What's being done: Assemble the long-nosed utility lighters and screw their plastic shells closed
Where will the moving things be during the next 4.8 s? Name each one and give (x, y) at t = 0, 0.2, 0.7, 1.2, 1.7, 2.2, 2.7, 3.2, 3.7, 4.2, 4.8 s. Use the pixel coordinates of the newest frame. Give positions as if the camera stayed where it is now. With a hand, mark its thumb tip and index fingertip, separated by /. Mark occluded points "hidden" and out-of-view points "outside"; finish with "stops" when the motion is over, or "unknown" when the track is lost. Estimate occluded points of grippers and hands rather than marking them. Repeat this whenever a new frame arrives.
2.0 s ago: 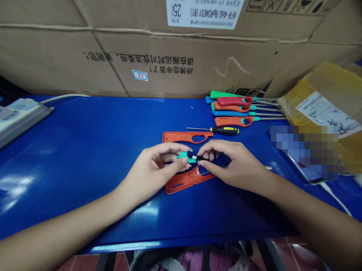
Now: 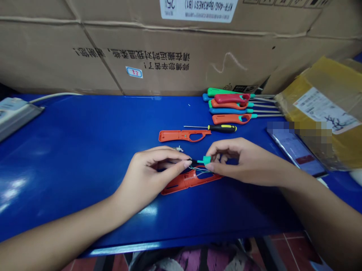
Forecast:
teal plastic trigger: (206, 160) (205, 165) (200, 168) (203, 170) (197, 176) (194, 175) (194, 175) (195, 176) (195, 176) (194, 177) (196, 175)
left hand: (191, 164)/(191, 162) (192, 163)/(191, 160) (194, 166)/(192, 162) (193, 172)/(197, 169) (189, 195)/(190, 178) (185, 189)/(189, 177) (187, 190)/(190, 182) (185, 188)/(188, 181) (186, 187)/(187, 181) (188, 179)/(192, 173) (188, 178)/(194, 176)
right hand: (205, 170)/(209, 166) (203, 170)/(205, 170) (199, 173)/(199, 173) (200, 171)/(197, 164) (200, 176)/(197, 175) (195, 173)/(192, 174) (195, 173)/(191, 175) (203, 172)/(204, 173) (204, 175)/(206, 175) (200, 182)/(199, 173) (204, 176)/(206, 178)

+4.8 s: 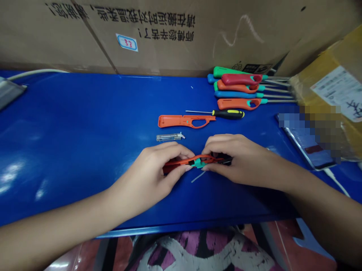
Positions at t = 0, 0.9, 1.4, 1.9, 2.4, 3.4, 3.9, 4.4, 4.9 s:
open orange lighter body with metal nozzle: (195, 160) (194, 158) (193, 155) (194, 152) (194, 153) (195, 154) (196, 155) (197, 155) (198, 159)
teal plastic trigger: (198, 163) (196, 160) (193, 154) (193, 152) (193, 152) (195, 153) (194, 154) (195, 154) (197, 158)
left hand: (189, 166)/(196, 164) (188, 164)/(195, 162) (186, 154)/(193, 144) (188, 160)/(198, 147) (188, 162)/(196, 148) (188, 161)/(198, 150) (189, 161)/(199, 149) (189, 161)/(198, 153) (193, 165)/(202, 154)
right hand: (206, 165)/(209, 166) (198, 164)/(197, 160) (225, 157)/(223, 154) (224, 150)/(219, 157) (229, 148)/(220, 156) (228, 155)/(215, 160) (242, 160)/(216, 161) (239, 158)/(212, 152) (225, 163)/(212, 153)

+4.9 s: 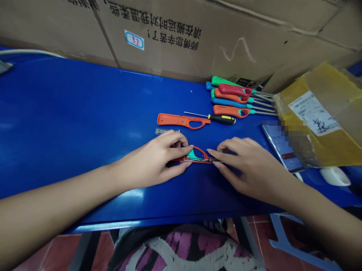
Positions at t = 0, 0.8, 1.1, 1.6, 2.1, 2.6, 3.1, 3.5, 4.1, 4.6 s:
open orange lighter body with metal nozzle: (193, 156) (192, 156) (191, 155) (193, 154) (193, 155) (193, 154) (192, 155) (192, 155) (193, 154) (187, 152)
left hand: (188, 161)/(197, 152) (187, 156)/(196, 152) (186, 157)/(192, 150) (189, 160)/(192, 160) (188, 160)/(192, 161) (187, 162)/(192, 163) (186, 164)/(188, 165) (186, 164)/(189, 164) (186, 164)/(192, 159) (183, 150)/(181, 145)
right hand: (217, 161)/(206, 152) (202, 160)/(203, 159) (202, 163)/(202, 161) (203, 163)/(203, 162) (205, 164)/(203, 164) (207, 166)/(202, 166) (205, 167)/(199, 165) (204, 168)/(200, 165) (205, 165)/(202, 164) (196, 152)/(190, 151)

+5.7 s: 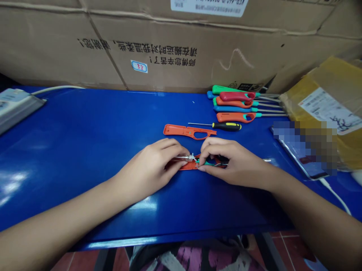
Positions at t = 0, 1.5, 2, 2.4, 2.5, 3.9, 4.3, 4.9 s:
open orange lighter body with metal nozzle: (197, 163) (195, 162) (195, 162) (195, 162) (195, 162) (194, 157) stops
teal plastic trigger: (201, 161) hidden hidden hidden hidden hidden hidden (195, 154)
left hand: (184, 162)/(190, 159) (186, 154)/(181, 169) (186, 154)/(181, 169) (186, 154)/(186, 167) (186, 155)/(188, 166) (185, 153)/(181, 167) (185, 152)/(186, 164) (186, 154)/(186, 166)
right hand: (204, 166)/(202, 169) (198, 161)/(193, 164) (198, 161)/(195, 165) (197, 159)/(195, 164) (197, 159)/(196, 164) (196, 159)/(194, 162) (197, 158)/(194, 160) (196, 159)/(195, 164)

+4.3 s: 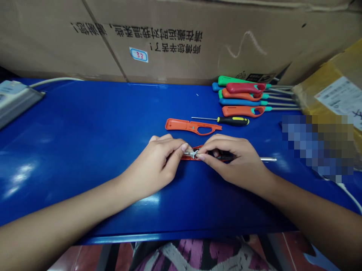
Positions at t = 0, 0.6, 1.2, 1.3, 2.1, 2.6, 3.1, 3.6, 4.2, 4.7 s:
open orange lighter body with metal nozzle: (198, 153) (199, 152) (198, 152) (199, 152) (207, 148) (203, 149) (204, 149) (203, 152) (203, 156) (203, 156)
teal plastic trigger: hidden (199, 151) (203, 150) (204, 150) (211, 150) (209, 147) (209, 147) (210, 149) (205, 155) (206, 153)
clear gas tank with white valve: (186, 154) (187, 156) (186, 155) (187, 155) (190, 151) (189, 152) (190, 154) (191, 158) (191, 161) (188, 164)
left hand: (188, 148)/(189, 161) (189, 150)/(189, 163) (188, 148)/(185, 162) (189, 149)/(186, 163) (187, 157)/(192, 133) (190, 159)/(192, 143) (191, 152)/(196, 147) (189, 154)/(195, 151) (189, 156)/(197, 154) (194, 164)/(198, 160)
right hand: (201, 155)/(198, 157) (200, 155)/(199, 161) (200, 154)/(198, 160) (200, 154)/(198, 160) (201, 151)/(201, 148) (199, 153)/(198, 149) (198, 157)/(195, 147) (202, 151)/(200, 143) (205, 150)/(201, 146) (207, 155)/(202, 148)

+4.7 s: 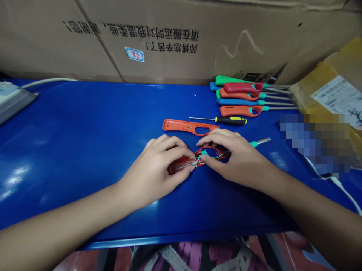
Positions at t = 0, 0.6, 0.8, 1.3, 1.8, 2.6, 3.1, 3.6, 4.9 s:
open orange lighter body with metal nozzle: (200, 157) (200, 156) (200, 157) (202, 158) (203, 158) (208, 157) (210, 159) (210, 160) (208, 158)
teal plastic trigger: (204, 154) (204, 153) (204, 152) (209, 155) (212, 156) (213, 153) (213, 160) hidden (214, 153)
clear gas tank with white valve: (186, 165) (185, 161) (185, 161) (185, 161) (187, 159) (191, 160) (194, 162) stops
left hand: (192, 165)/(195, 161) (191, 163)/(192, 158) (190, 163)/(193, 157) (193, 165)/(199, 155) (192, 162)/(199, 153) (185, 154)/(191, 150) (185, 154)/(191, 150) (182, 156)/(191, 153) (189, 157)/(193, 151)
right hand: (205, 156)/(199, 148) (202, 155)/(199, 149) (203, 155)/(198, 150) (198, 156)/(198, 151) (197, 157)/(197, 153) (206, 153)/(202, 149) (194, 166)/(194, 161) (193, 164)/(187, 163) (212, 155)/(205, 153)

